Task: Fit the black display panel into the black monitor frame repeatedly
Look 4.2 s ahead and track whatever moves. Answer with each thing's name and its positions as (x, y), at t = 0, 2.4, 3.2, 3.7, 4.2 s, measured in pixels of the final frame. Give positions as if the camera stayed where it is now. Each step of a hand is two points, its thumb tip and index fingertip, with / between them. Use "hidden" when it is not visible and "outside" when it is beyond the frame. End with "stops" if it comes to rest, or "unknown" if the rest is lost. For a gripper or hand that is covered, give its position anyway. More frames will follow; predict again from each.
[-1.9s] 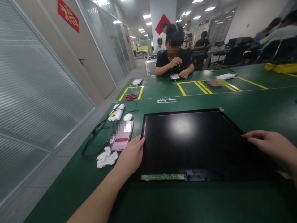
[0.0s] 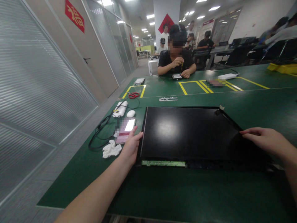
black display panel: (191, 131) (192, 128) (204, 128) (209, 130) (245, 111)
left hand: (145, 133)/(137, 127) (157, 141)/(149, 128) (154, 138)/(149, 128) (149, 130)/(151, 128) (151, 131)/(151, 129)

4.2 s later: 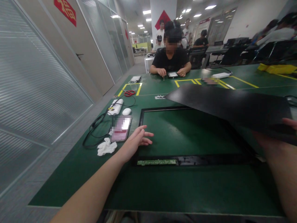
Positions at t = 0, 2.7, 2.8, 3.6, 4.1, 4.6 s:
black display panel: (234, 108) (239, 107) (239, 107) (200, 127) (178, 127) (180, 129)
left hand: (146, 128)/(147, 127) (150, 136)/(150, 130) (148, 133)/(149, 128) (145, 134)/(144, 124) (135, 127)/(134, 116) (139, 129)/(137, 120)

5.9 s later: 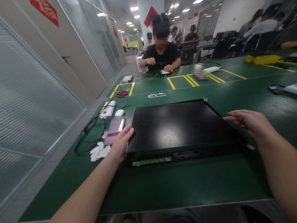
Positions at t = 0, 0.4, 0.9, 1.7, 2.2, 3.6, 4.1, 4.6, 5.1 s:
right hand: (232, 116)/(229, 114) (231, 116)/(228, 115) (227, 117)/(224, 117) (226, 119)/(223, 119) (225, 119)/(223, 119) (224, 122)/(220, 122) (223, 123)/(219, 122) (224, 125)/(220, 123) (225, 121)/(221, 123)

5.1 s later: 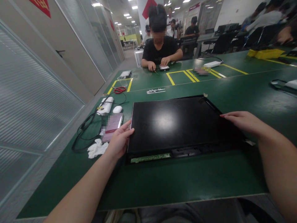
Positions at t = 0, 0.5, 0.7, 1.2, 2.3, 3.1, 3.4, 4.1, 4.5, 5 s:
left hand: (135, 131)/(134, 119) (135, 131)/(133, 120) (135, 131)/(133, 120) (135, 131)/(134, 120) (137, 131)/(134, 121) (137, 133)/(136, 125) (136, 133)/(136, 125) (136, 134)/(137, 125) (137, 134)/(136, 123) (143, 153)/(150, 140)

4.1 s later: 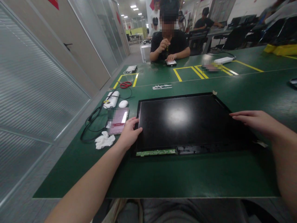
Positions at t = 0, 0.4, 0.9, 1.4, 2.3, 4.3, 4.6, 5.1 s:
left hand: (141, 129)/(142, 121) (142, 129)/(141, 118) (147, 148)/(155, 135) (148, 146)/(157, 139) (147, 146)/(159, 140) (136, 132)/(140, 127) stops

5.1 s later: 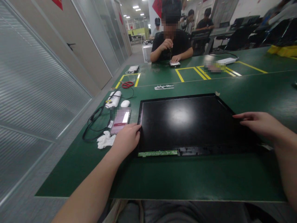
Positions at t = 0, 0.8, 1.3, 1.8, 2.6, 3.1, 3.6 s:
left hand: (138, 131)/(142, 127) (138, 131)/(138, 127) (138, 125)/(140, 120) (139, 123)/(138, 119) (145, 121)/(143, 114) (144, 120)/(145, 114) (148, 125)/(145, 113)

